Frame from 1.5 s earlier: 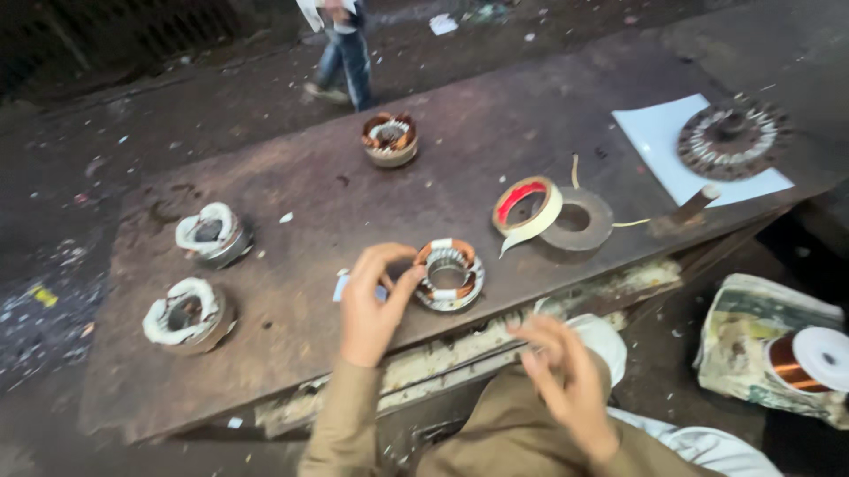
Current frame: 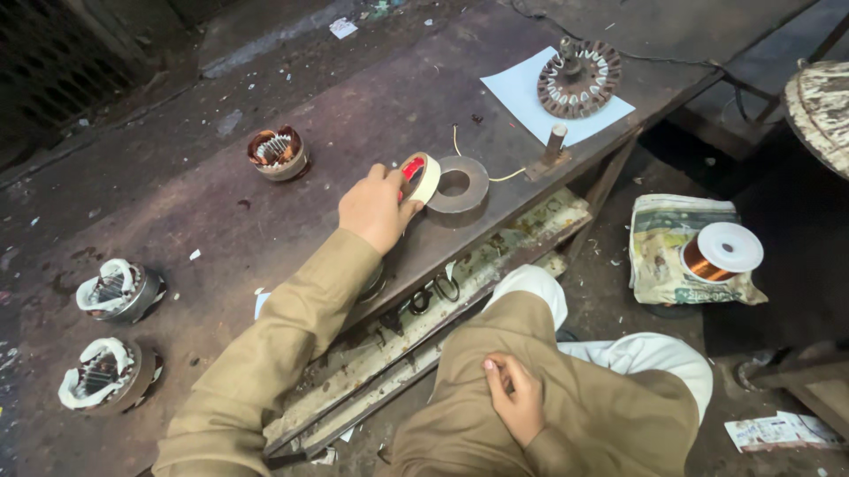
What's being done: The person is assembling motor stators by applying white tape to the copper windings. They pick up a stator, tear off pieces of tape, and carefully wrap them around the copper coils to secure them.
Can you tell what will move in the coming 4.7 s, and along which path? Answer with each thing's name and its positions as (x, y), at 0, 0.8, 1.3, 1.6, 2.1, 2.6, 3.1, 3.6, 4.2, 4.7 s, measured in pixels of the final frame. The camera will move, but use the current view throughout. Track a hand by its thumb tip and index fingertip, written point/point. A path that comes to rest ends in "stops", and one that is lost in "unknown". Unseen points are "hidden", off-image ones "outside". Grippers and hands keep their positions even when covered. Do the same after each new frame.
roll of white tape with red core: (418, 179) (383, 393) (388, 405) (390, 396) (386, 405) (380, 416) (388, 419) (387, 420) (397, 420) (399, 418)
left hand: (422, 205)/(404, 187) (385, 410)/(389, 381) (385, 385)/(379, 360) (375, 380)/(378, 365) (377, 418)/(373, 395) (388, 402)/(375, 387) (388, 401)/(381, 393) (380, 405)/(373, 394) (385, 406)/(379, 397) (382, 411)/(375, 404)
right hand: (476, 345)/(477, 338) (380, 437)/(383, 383) (383, 428)/(374, 376) (385, 414)/(383, 367) (379, 415)/(381, 385) (383, 420)/(381, 406) (379, 423)/(380, 416) (375, 421)/(372, 412) (382, 409)/(380, 389) (387, 410)/(384, 385)

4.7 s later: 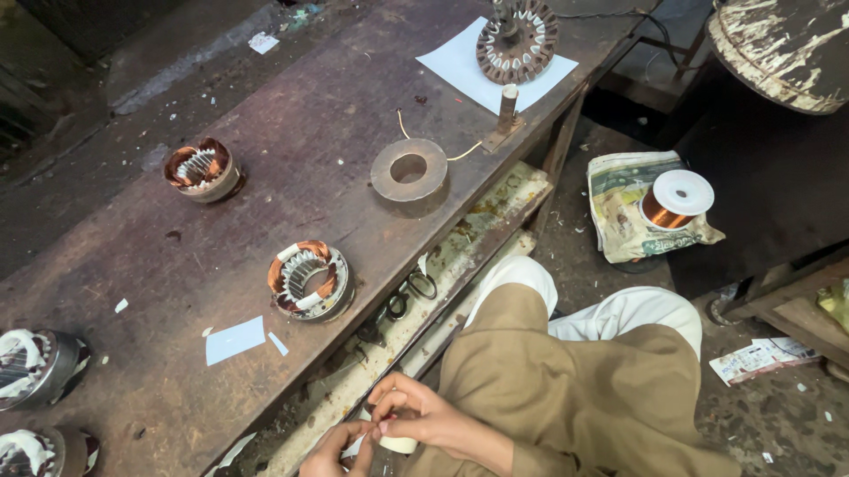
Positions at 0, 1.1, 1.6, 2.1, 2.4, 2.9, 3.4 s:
roll of white tape with red core: (397, 436) (401, 452) (363, 366) (380, 348) (324, 398) (309, 406) (325, 412)
left hand: (377, 431)/(368, 426) (372, 437)/(376, 418) outside (314, 453)/(270, 454) (242, 362)/(189, 345) (249, 367)/(220, 352) (263, 433)/(249, 387)
right hand: (382, 431)/(374, 404) (394, 417)/(389, 383) (377, 420)/(374, 397) (386, 345)/(400, 316) (371, 357)/(369, 282) (356, 376)/(343, 306) (361, 376)/(363, 322)

